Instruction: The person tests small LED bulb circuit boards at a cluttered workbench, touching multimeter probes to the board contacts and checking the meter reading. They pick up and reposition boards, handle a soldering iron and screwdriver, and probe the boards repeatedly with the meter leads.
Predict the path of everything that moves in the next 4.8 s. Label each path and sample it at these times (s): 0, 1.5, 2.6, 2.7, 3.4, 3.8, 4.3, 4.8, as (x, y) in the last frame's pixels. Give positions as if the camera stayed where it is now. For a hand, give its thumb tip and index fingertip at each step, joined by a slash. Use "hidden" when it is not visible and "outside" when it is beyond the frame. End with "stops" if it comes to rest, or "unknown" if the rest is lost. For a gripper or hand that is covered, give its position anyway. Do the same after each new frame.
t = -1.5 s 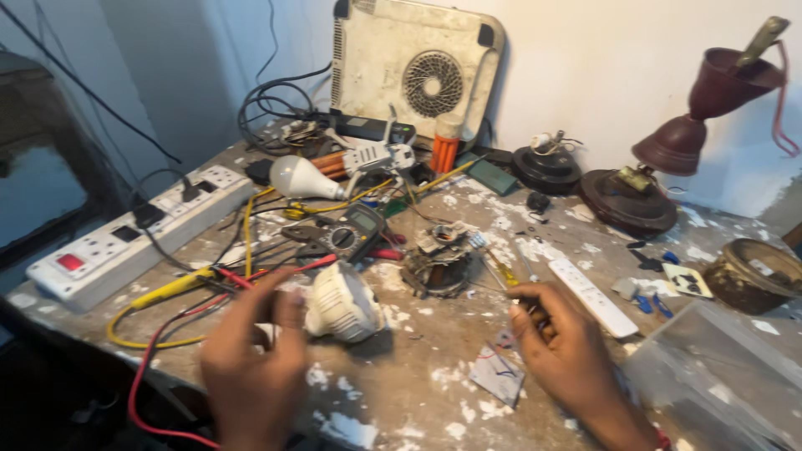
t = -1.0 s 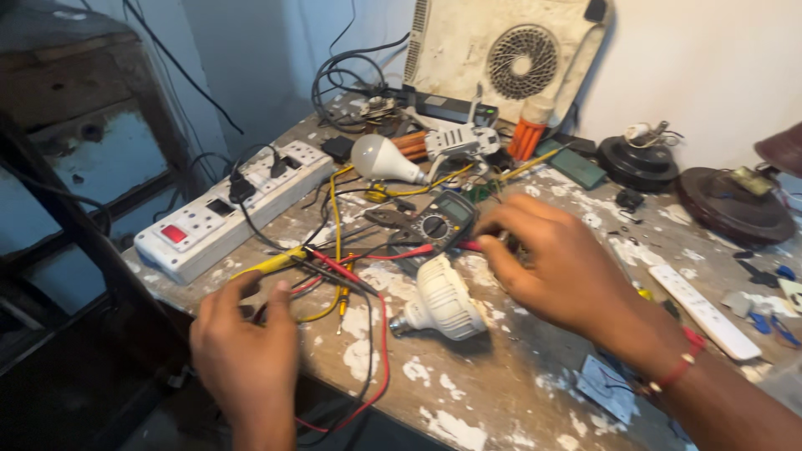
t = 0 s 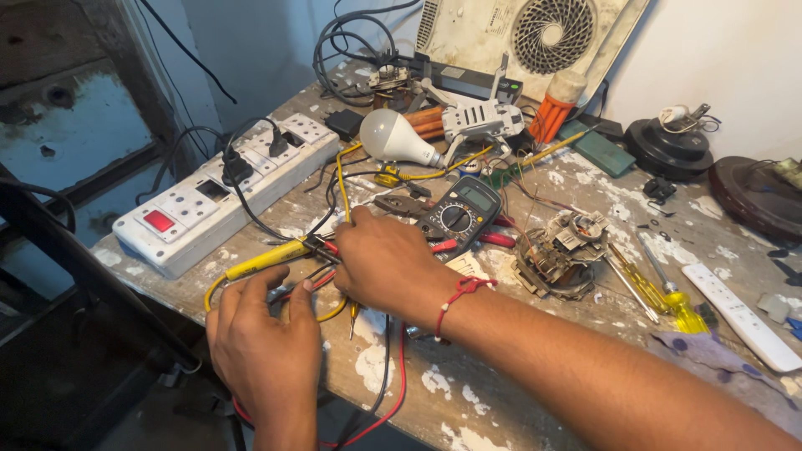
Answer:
dark digital multimeter: (460, 213) (455, 214) (460, 199) (466, 176) outside outside outside (775, 265)
red multimeter probe: (331, 248) (494, 135) (506, 147) (540, 129) outside outside outside outside
black multimeter probe: (321, 251) (505, 135) (517, 144) (552, 125) outside outside outside outside
left hand: (306, 290)/(281, 274) (417, 336)/(407, 327) (367, 283)/(352, 263) (371, 283)/(357, 264) (738, 278)/(743, 275) outside outside (798, 266)/(761, 285)
right hand: (345, 273)/(356, 248) (471, 135)/(473, 164) (491, 163)/(506, 172) (515, 138)/(525, 153) outside outside outside outside/(801, 238)

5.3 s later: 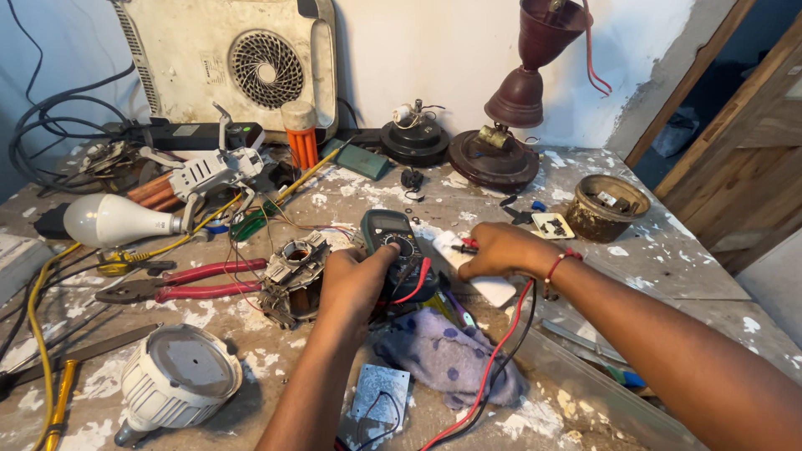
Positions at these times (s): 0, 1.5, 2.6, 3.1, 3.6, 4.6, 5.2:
dark digital multimeter: (393, 248) (466, 257) hidden (453, 268) stops
red multimeter probe: (470, 243) hidden (389, 279) (299, 334) (346, 338) (341, 343) (330, 363)
black multimeter probe: (466, 251) hidden (388, 301) (282, 348) (284, 372) (255, 413) (252, 424)
long white plastic strip: (477, 272) hidden hidden (482, 252) stops
left hand: (393, 244)/(391, 266) (436, 288)/(433, 272) (321, 357)/(332, 349) (290, 370)/(299, 370) (302, 380)/(285, 389) (262, 415)/(246, 385) (259, 428)/(248, 399)
right hand: (464, 276)/(484, 252) (447, 250)/(490, 246) (395, 299)/(380, 282) (303, 348)/(289, 337) (334, 375)/(341, 342) (326, 366)/(328, 341) (321, 382)/(314, 365)

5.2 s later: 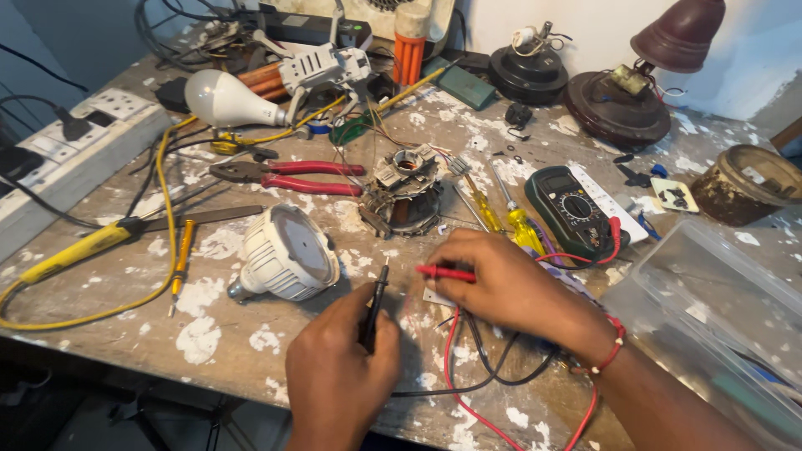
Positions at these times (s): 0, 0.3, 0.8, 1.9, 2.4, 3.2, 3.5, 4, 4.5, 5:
red multimeter probe: (447, 273) (450, 254) (446, 254) (435, 278) (436, 262) (449, 254) (440, 244) (445, 308) stops
black multimeter probe: (375, 308) (368, 286) (364, 274) (373, 273) (375, 265) hidden hidden hidden (336, 307) (336, 306)
left hand: (382, 313)/(371, 285) (379, 296)/(365, 261) (387, 256)/(383, 243) (394, 263)/(403, 276) (390, 259)/(403, 257) (379, 261)/(398, 275) (371, 269)/(390, 285) (353, 284)/(344, 292) (352, 289)/(342, 295) (353, 291)/(344, 293)
right hand: (437, 289)/(430, 272) (431, 262)/(437, 254) (428, 259)/(443, 257) (416, 289)/(410, 270) (415, 274)/(407, 267) (422, 265)/(415, 257) (442, 253)/(431, 241) (446, 325)/(436, 307) (426, 332)/(429, 311) (420, 342)/(428, 325)

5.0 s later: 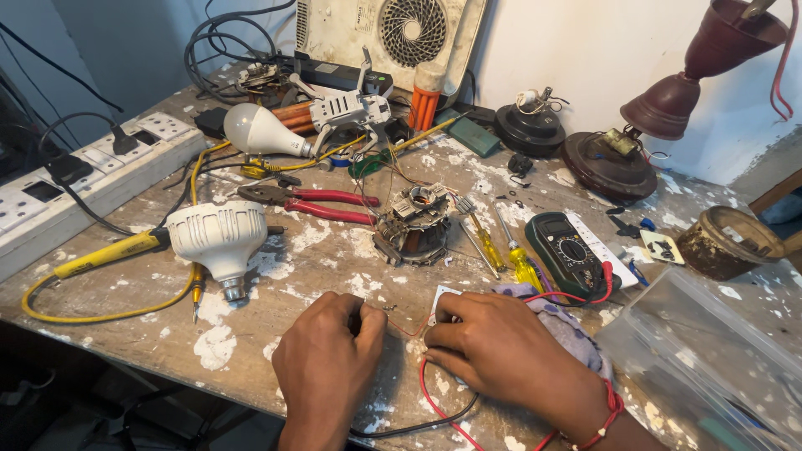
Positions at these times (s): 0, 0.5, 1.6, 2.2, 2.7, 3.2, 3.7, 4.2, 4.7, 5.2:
red multimeter probe: (460, 327) (461, 326) hidden (462, 308) (479, 295) (503, 299) (514, 299) (506, 310) (511, 302) (507, 298)
black multimeter probe: (355, 323) (355, 323) (358, 325) (370, 328) (381, 332) (377, 328) (377, 328) (369, 327) (376, 311) (374, 306)
left hand: (372, 309)/(362, 312) (372, 309)/(362, 311) (374, 311)/(362, 313) (388, 316)/(382, 315) (402, 323)/(392, 321) (399, 324)/(391, 321) (398, 321)/(391, 316) (392, 316)/(384, 316) (400, 298)/(391, 300) (381, 297)/(371, 296)
right hand: (431, 362)/(439, 347) (439, 340)/(443, 328) (445, 349)/(455, 304) (447, 314)/(454, 300) (459, 297)/(467, 284) (477, 297)/(487, 285) (486, 295)/(491, 289) (481, 308)/(487, 302) (488, 299)/(496, 295) (492, 299)/(501, 291)

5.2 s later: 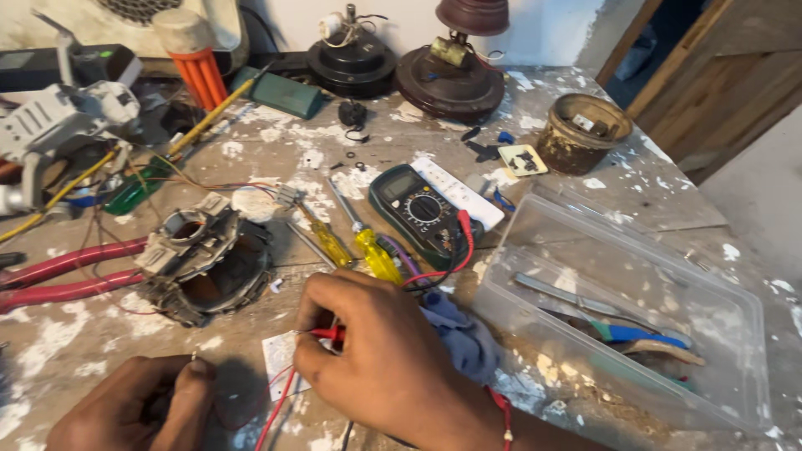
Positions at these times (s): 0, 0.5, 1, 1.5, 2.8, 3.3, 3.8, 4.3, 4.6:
red multimeter probe: (327, 335) (333, 334) (339, 300) (343, 297) (284, 309) (276, 360) (287, 353) (293, 347) (316, 336)
black multimeter probe: (153, 419) (142, 417) (131, 415) (148, 443) outside outside outside outside outside
square LED circuit board: (284, 363) (284, 363) (284, 363) (284, 363) (236, 348) (222, 411) (238, 400) (260, 389) (256, 399)
left hand: (203, 367)/(194, 367) (207, 364)/(200, 364) (172, 375)/(136, 351) (131, 434)/(150, 391) outside/(67, 410) outside/(110, 410) outside/(134, 419) outside/(147, 416) (167, 448)/(165, 407)
right hand: (305, 347)/(316, 328) (311, 342)/(325, 323) (310, 323)/(308, 306) (340, 283)/(302, 249) (267, 350)/(257, 323) (241, 421)/(225, 398) (284, 390)/(247, 378) (313, 373)/(280, 366) (317, 365)/(258, 330)

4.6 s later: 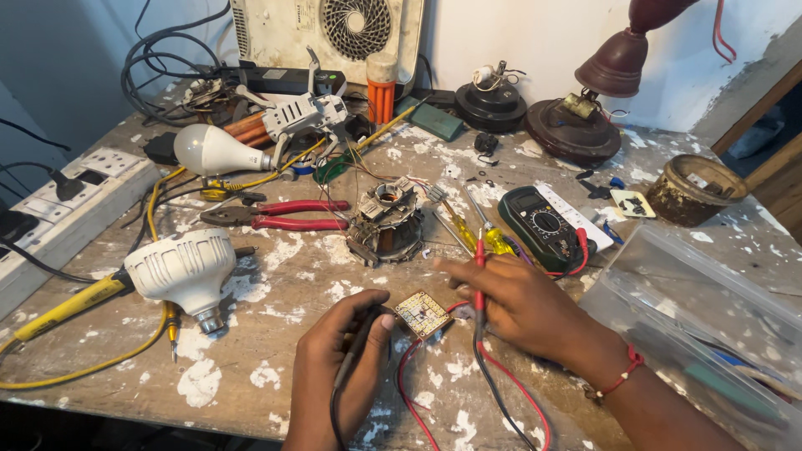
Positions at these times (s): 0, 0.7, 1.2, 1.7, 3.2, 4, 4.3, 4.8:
red multimeter probe: (479, 279) (473, 301) stops
left hand: (389, 316)/(382, 295) (397, 337)/(394, 313) (405, 339)/(397, 324) (405, 341)/(397, 324) (403, 345)/(396, 328) (407, 347)/(399, 334) (406, 345)/(399, 329) (410, 341)/(398, 327)
right hand: (472, 302)/(442, 265) (455, 316)/(454, 302) (453, 322)/(449, 307) stops

